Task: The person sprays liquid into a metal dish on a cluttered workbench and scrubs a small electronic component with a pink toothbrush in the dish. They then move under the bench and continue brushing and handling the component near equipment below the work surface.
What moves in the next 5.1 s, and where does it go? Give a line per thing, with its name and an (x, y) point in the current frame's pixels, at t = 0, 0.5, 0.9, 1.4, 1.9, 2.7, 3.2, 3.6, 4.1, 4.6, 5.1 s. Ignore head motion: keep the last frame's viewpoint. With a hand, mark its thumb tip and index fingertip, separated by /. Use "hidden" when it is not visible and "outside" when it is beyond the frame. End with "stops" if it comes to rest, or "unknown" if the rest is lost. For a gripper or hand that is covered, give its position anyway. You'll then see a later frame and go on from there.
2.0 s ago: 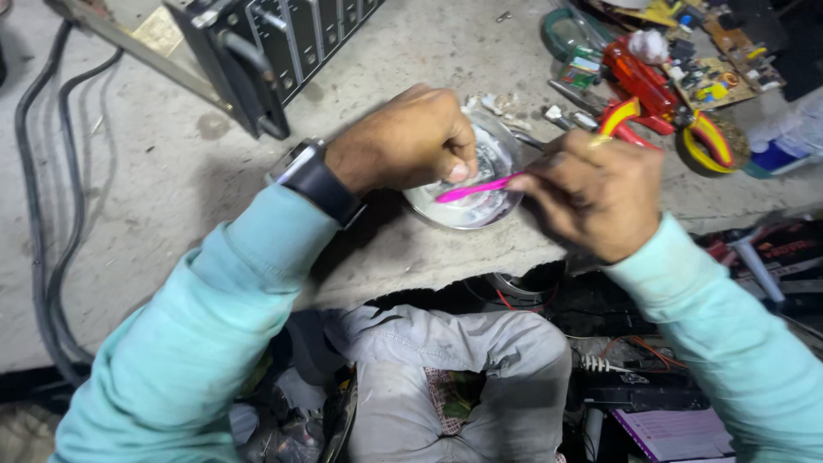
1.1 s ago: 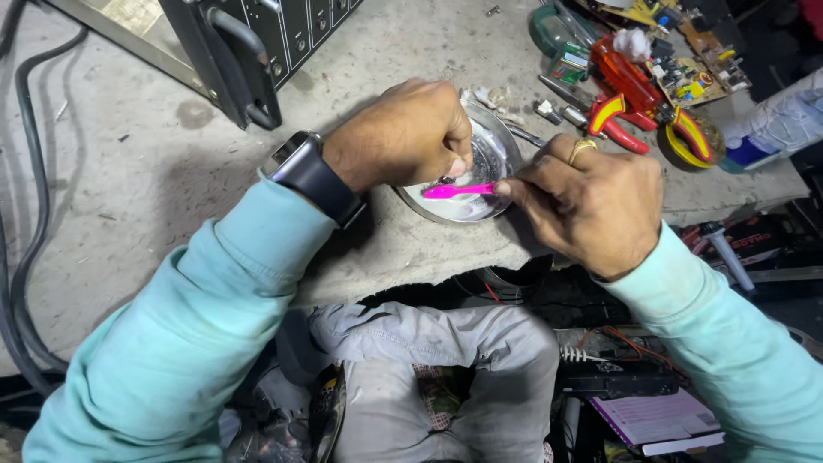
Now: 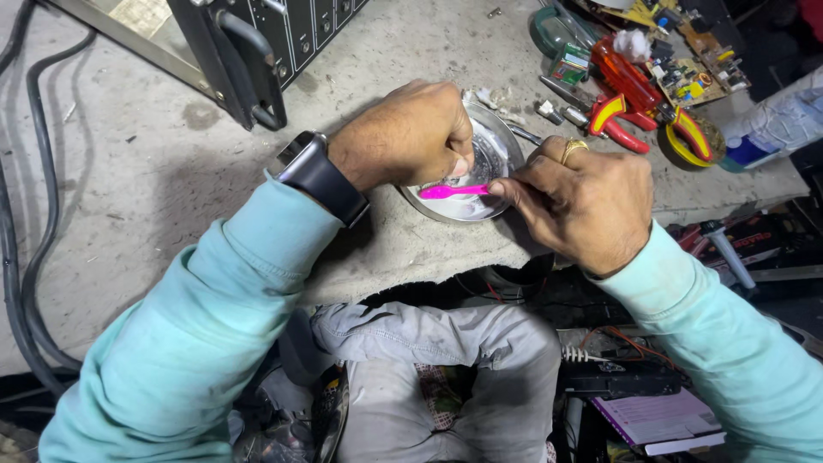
pink toothbrush: (471, 190) (497, 175) (534, 168) (524, 158) (501, 172) (490, 164) (489, 172) (488, 175) (489, 172) (487, 171) (536, 182)
small black knob: hidden (442, 183) (477, 157) (444, 152) (447, 154) (449, 161) hidden hidden hidden (447, 165) (453, 159)
left hand: (454, 162)/(459, 161) (449, 160)/(453, 159) (461, 166)/(457, 149) (442, 168)/(445, 142) (443, 186)/(459, 140) (455, 179)/(448, 154) (457, 186)/(447, 152) (457, 188)/(446, 156) (455, 192)/(441, 155) (454, 191)/(442, 153) (456, 191)/(460, 150)
right hand: (514, 188)/(544, 183) (523, 177)/(558, 173) (559, 189)/(578, 174) (552, 211)/(538, 160) (549, 228)/(514, 177) (534, 221)/(490, 166) (525, 228)/(488, 174) (518, 224)/(483, 169) (529, 227)/(484, 170) (520, 227)/(482, 172) (584, 251)/(533, 188)

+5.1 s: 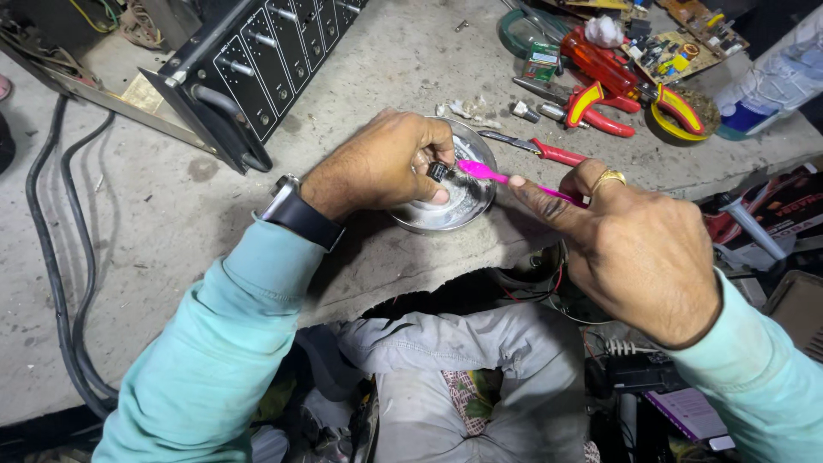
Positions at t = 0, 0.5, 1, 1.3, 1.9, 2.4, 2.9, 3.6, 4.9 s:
pink toothbrush: (514, 183) (486, 190) (498, 173) (491, 184) (505, 196) (514, 180) (508, 177) (494, 186) (518, 186)
left hand: (444, 200)/(443, 162) (437, 195)/(443, 173) (448, 166)/(456, 148) (441, 181)/(452, 161) (431, 185)/(448, 166) (442, 208)/(429, 171) (449, 188)/(466, 148) (445, 194)/(453, 168) (454, 190)/(464, 160)
right hand: (573, 243)/(512, 189) (535, 235)/(481, 191) (521, 216)/(483, 175) (538, 230)/(485, 184) (556, 230)/(502, 195) (575, 237)/(522, 183) (553, 227)/(516, 183) (525, 250)/(484, 189) (578, 238)/(528, 190)

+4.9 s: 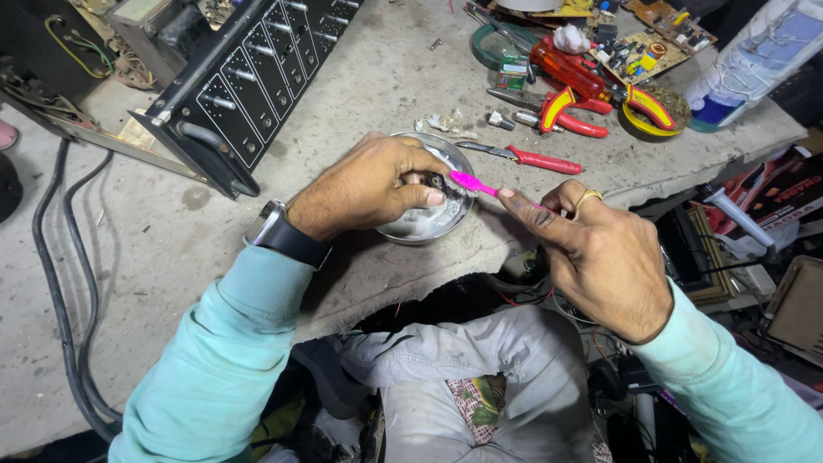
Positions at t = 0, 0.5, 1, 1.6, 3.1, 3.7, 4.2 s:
pink toothbrush: (496, 193) (485, 178) (479, 175) (465, 163) (316, 456) (319, 436) (318, 447)
small black knob: (433, 181) (427, 154) (417, 146) hidden hidden hidden hidden
left hand: (436, 202)/(443, 172) (430, 132)/(423, 169) (418, 126)/(437, 142) (390, 103)/(409, 97) (310, 414)/(323, 410) (316, 419)/(323, 426) (302, 420)/(314, 427)
right hand: (560, 239)/(505, 197) (531, 224)/(495, 184) (513, 221)/(489, 181) (498, 222)/(486, 164) outside/(320, 459) outside outside/(327, 453)

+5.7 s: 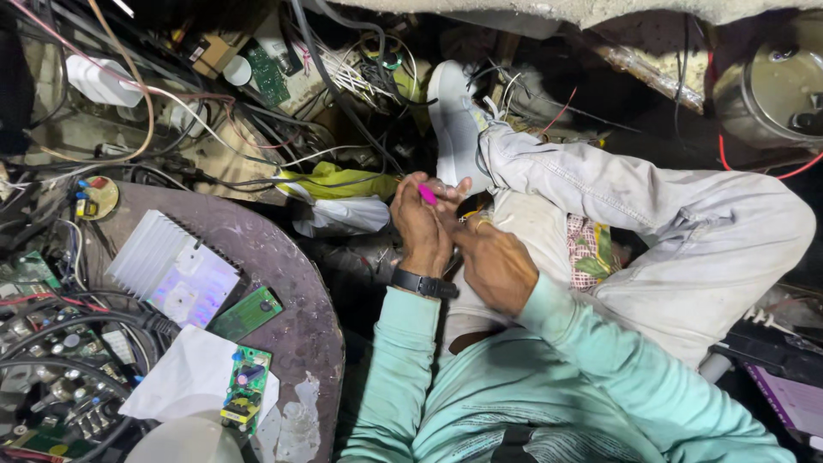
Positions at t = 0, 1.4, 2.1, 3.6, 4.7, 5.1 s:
pink toothbrush: (435, 202) (599, 204) (609, 200) (621, 205) (616, 210) (610, 206)
left hand: (417, 183)/(427, 175) (796, 87)/(799, 85) (781, 81)/(815, 54) (822, 66)/outside (821, 69)/(801, 52) (814, 68)/(789, 63)
right hand: (467, 243)/(441, 207) (606, 249)/(601, 226) (612, 240)/(612, 209) (616, 236)/(622, 205) (614, 238)/(617, 212) (610, 239)/(611, 219)

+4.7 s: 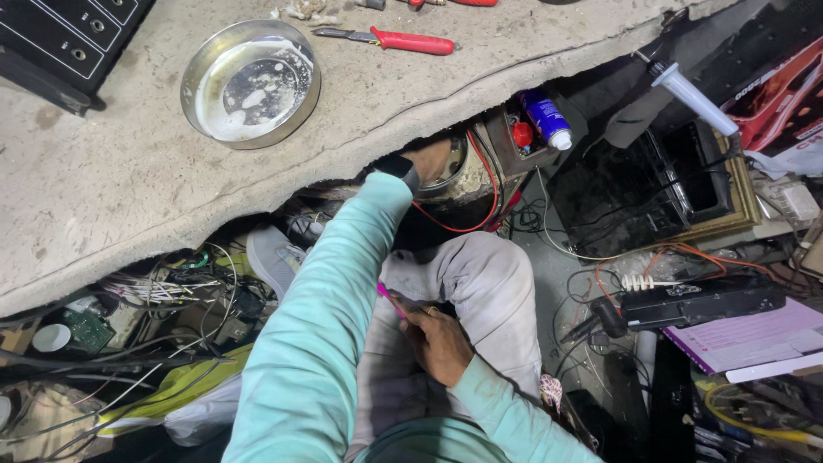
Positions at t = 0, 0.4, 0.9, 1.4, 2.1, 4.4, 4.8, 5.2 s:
pink toothbrush: (393, 302) (391, 300) (402, 311) (392, 300) (391, 305) (458, 158) stops
small black knob: hidden hidden hidden hidden hidden (497, 191) (550, 237) (499, 205)
small black knob: hidden hidden hidden hidden hidden hidden (412, 153) (429, 168)
left hand: (467, 144)/(458, 135) (465, 145)/(459, 143) (468, 141)/(466, 123) (469, 131)/(462, 110) (418, 149)/(439, 137) (399, 155)/(407, 130) (424, 157)/(425, 160) (440, 178)/(446, 158)
right hand: (404, 324)/(397, 302) (406, 325)/(400, 308) (403, 325)/(395, 298) (407, 326)/(404, 313) (402, 330)/(396, 309) (490, 204)/(501, 176) (545, 251)/(555, 224) (488, 219)/(504, 195)

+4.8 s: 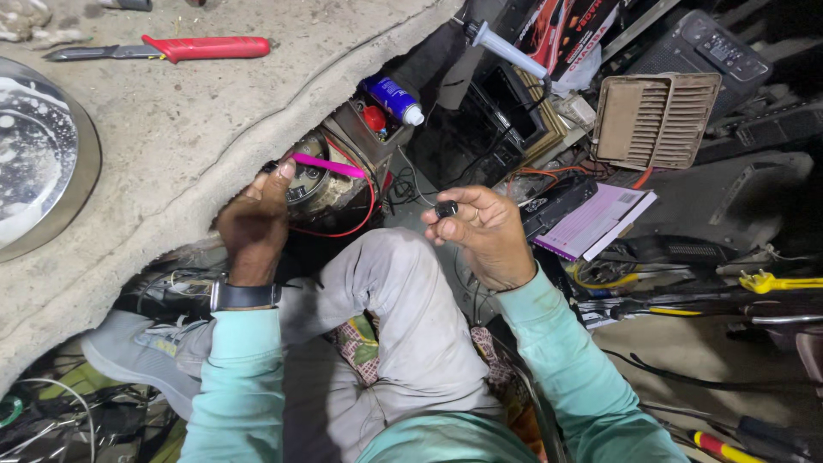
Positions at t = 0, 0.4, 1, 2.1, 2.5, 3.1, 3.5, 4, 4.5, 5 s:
small black knob: (446, 210) (389, 195) (321, 178) (340, 159) (139, 238) outside stops
small black knob: (270, 167) (297, 179) (304, 184) (218, 196) (159, 204) outside outside stops
left hand: (287, 168)/(289, 171) (317, 186)/(315, 163) (309, 190)/(296, 158) (326, 184)/(317, 152) (232, 200)/(230, 205) (111, 324)/(119, 318) (107, 315)/(119, 312) (125, 322)/(109, 308) (37, 380)/(73, 379) (80, 417)/(70, 430)
right hand: (448, 225)/(446, 196) (384, 213)/(391, 184) (310, 190)/(318, 164) (346, 167)/(348, 142) (154, 239)/(155, 193) outside outside (325, 188)/(331, 192) (388, 146)/(399, 172) (395, 204)/(399, 220)

